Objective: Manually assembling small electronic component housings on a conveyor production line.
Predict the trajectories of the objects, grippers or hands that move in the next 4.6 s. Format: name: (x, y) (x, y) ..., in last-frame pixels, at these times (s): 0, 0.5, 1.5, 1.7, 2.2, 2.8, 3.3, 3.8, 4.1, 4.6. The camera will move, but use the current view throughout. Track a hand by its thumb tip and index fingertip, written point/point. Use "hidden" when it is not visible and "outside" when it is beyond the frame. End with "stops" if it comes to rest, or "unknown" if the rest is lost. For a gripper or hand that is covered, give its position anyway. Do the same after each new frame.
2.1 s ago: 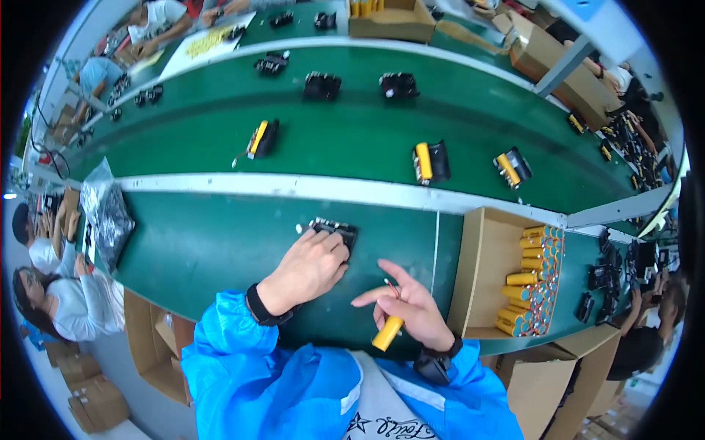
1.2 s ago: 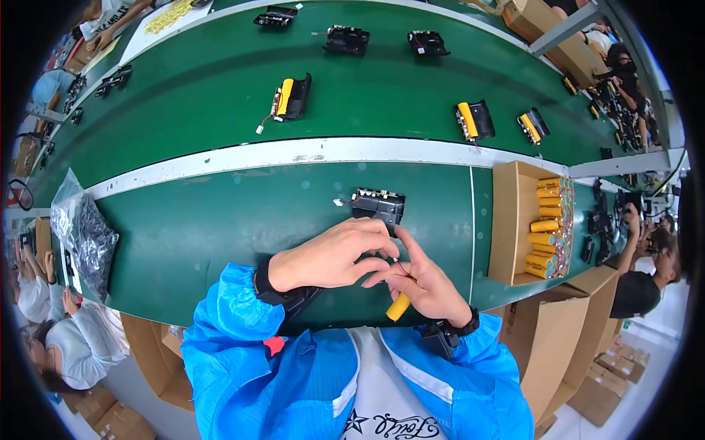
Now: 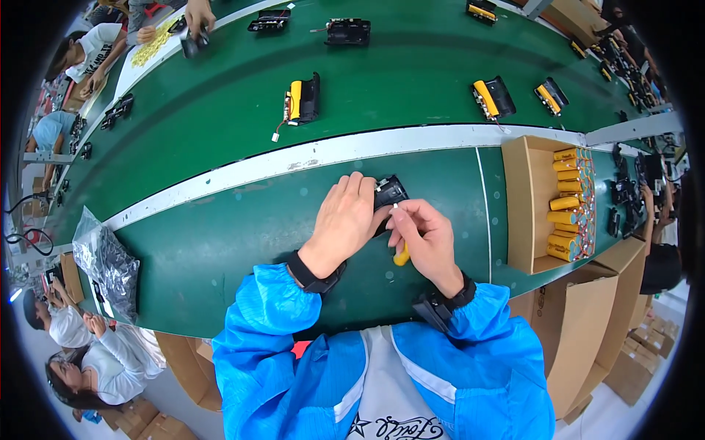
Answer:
black plastic housing: (387, 195) (387, 190) (388, 188) (391, 191) (388, 188) (386, 194) (379, 198) (373, 196) (397, 184) (416, 170)
yellow battery with lead: (402, 254) (405, 250) (397, 229) (416, 218) (409, 194) (391, 204) (384, 204) (374, 198) (405, 182) (419, 156)
left hand: (381, 211)/(372, 185) (379, 209)/(369, 191) (382, 198)/(362, 186) (388, 202)/(367, 191) (389, 200)/(367, 187) (377, 219)/(366, 191) (358, 230)/(368, 209) (355, 211)/(360, 183) (387, 195)/(372, 183) (398, 171)/(378, 155)
right hand: (396, 215)/(390, 219) (385, 202)/(384, 194) (401, 237)/(400, 221) (425, 223)/(416, 208) (415, 209)/(416, 186) (386, 218)/(387, 197) (374, 221)/(388, 188) (361, 216)/(384, 175) (389, 205)/(418, 164) (577, 224)/(586, 209)

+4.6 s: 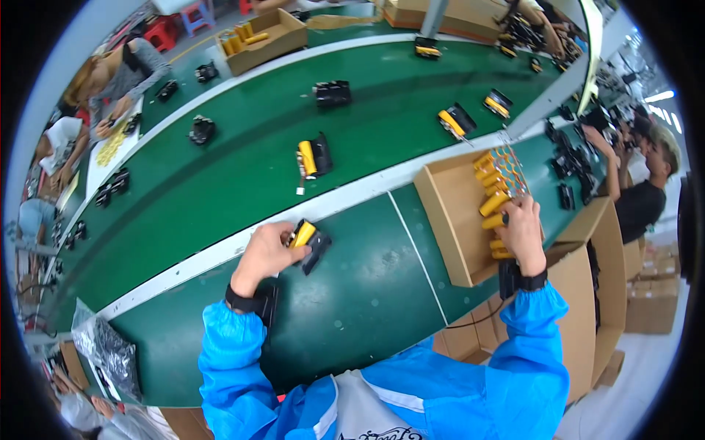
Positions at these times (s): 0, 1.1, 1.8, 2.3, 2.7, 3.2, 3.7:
black plastic housing: (308, 244) hidden (229, 209) stops
yellow battery with lead: (302, 235) hidden (221, 209) stops
black plastic housing: (332, 95) (293, 111) (287, 267) (289, 267) (296, 272) (288, 273) (292, 265)
yellow battery with lead: (495, 221) (433, 274) (348, 311) (339, 315) (334, 313) (328, 322) (311, 314)
left hand: (302, 247)/(284, 237) (328, 171)/(299, 132) (334, 314)/(328, 304) (290, 273)/(274, 252) (294, 280)/(281, 260) (303, 310)/(303, 304) (294, 278)/(276, 254)
right hand: (501, 226)/(505, 207) (454, 266)/(427, 253) (334, 314)/(327, 277) (324, 294)/(315, 293) (319, 291)/(309, 295) (312, 308)/(306, 312) (299, 280)/(297, 281)

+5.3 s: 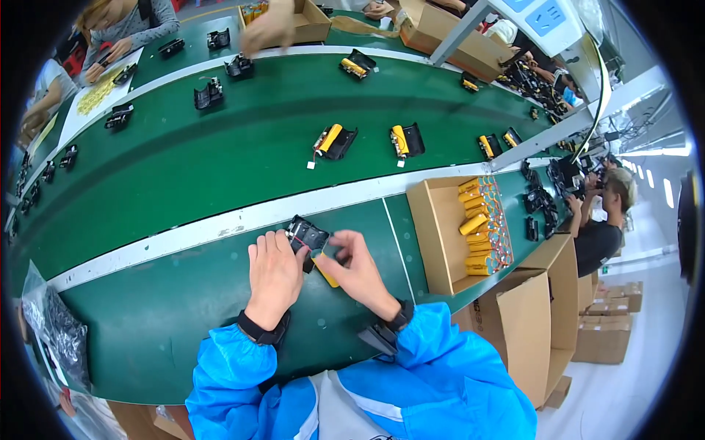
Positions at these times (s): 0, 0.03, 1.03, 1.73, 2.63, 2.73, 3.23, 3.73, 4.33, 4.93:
black plastic housing: (307, 236) (308, 237) (292, 261) (291, 261) (308, 246) (324, 244) (313, 192) (236, 152) (256, 151) (297, 152)
yellow battery with lead: (327, 272) (326, 268) (287, 286) (288, 275) (311, 247) (328, 238) (310, 183) (230, 143) (250, 144) (290, 150)
black plastic housing: (208, 95) (208, 95) (208, 95) (208, 95) (208, 95) (208, 95) (208, 95) (208, 95) (292, 71) (342, 238)
yellow battery with lead: hidden hidden hidden hidden hidden hidden (488, 221) (489, 220) (524, 251) (421, 282)
left hand: (301, 253)/(285, 238) (300, 252)/(284, 236) (296, 274)/(280, 259) (288, 281)/(285, 268) (308, 243)/(296, 233) (311, 245)/(298, 234) (305, 201)/(286, 184) (232, 154)/(212, 149) (283, 92)/(282, 81) (337, 281)/(337, 278)
right hand: (314, 258)/(318, 246) (318, 265)/(322, 253) (302, 277)/(297, 262) (298, 276)/(296, 259) (308, 264)/(316, 221) (326, 265)/(334, 224) (489, 219)/(501, 204) (506, 206)/(507, 206) (565, 231)/(560, 228) (418, 245)/(406, 246)

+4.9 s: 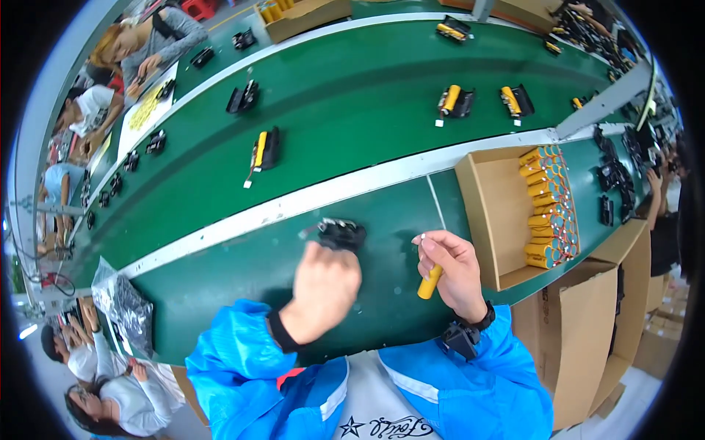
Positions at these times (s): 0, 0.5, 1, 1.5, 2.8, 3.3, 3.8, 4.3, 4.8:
black plastic housing: (342, 234) (351, 260) (354, 252) (357, 240) (354, 243) (354, 245) (348, 236) (346, 248) (340, 249)
yellow battery with lead: (430, 282) (393, 309) (361, 302) (369, 281) (369, 277) (384, 241) (355, 244) (351, 253) (343, 251)
left hand: (344, 274)/(342, 272) (373, 292)/(367, 289) (353, 262)/(345, 238) (348, 255)/(337, 226) (346, 255)/(332, 235) (349, 256)/(329, 236) (344, 254)/(327, 237) (326, 280)/(328, 259) (314, 277)/(325, 261)
right hand: (426, 241)/(414, 241) (378, 297)/(374, 296) (359, 274)/(355, 274) (349, 246)/(349, 241) (355, 250)/(356, 244) (387, 251)/(380, 235) (349, 264)/(342, 248) (345, 274)/(336, 258) (337, 270)/(336, 245)

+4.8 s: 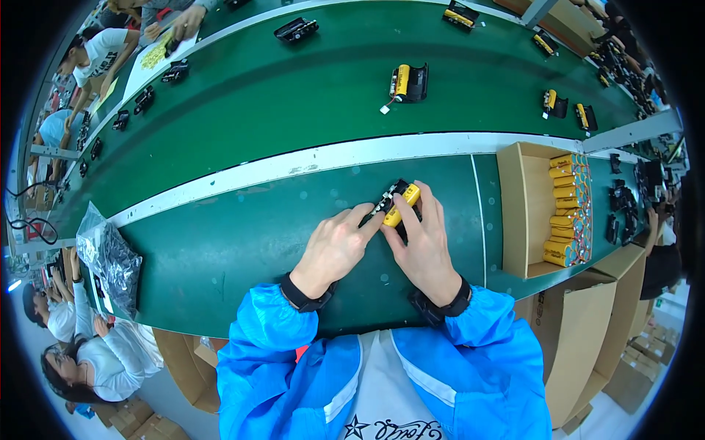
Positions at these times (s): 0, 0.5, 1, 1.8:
black plastic housing: (395, 205) (396, 204) (411, 202) (347, 94)
yellow battery with lead: (401, 206) (399, 205) (405, 192) (340, 88)
left hand: (361, 232)/(378, 215) (386, 219)/(393, 197) (410, 207)/(396, 189) (350, 72)/(328, 67)
right hand: (390, 227)/(399, 197) (397, 222)/(416, 184) (507, 202)/(518, 184) (641, 237)/(638, 230)

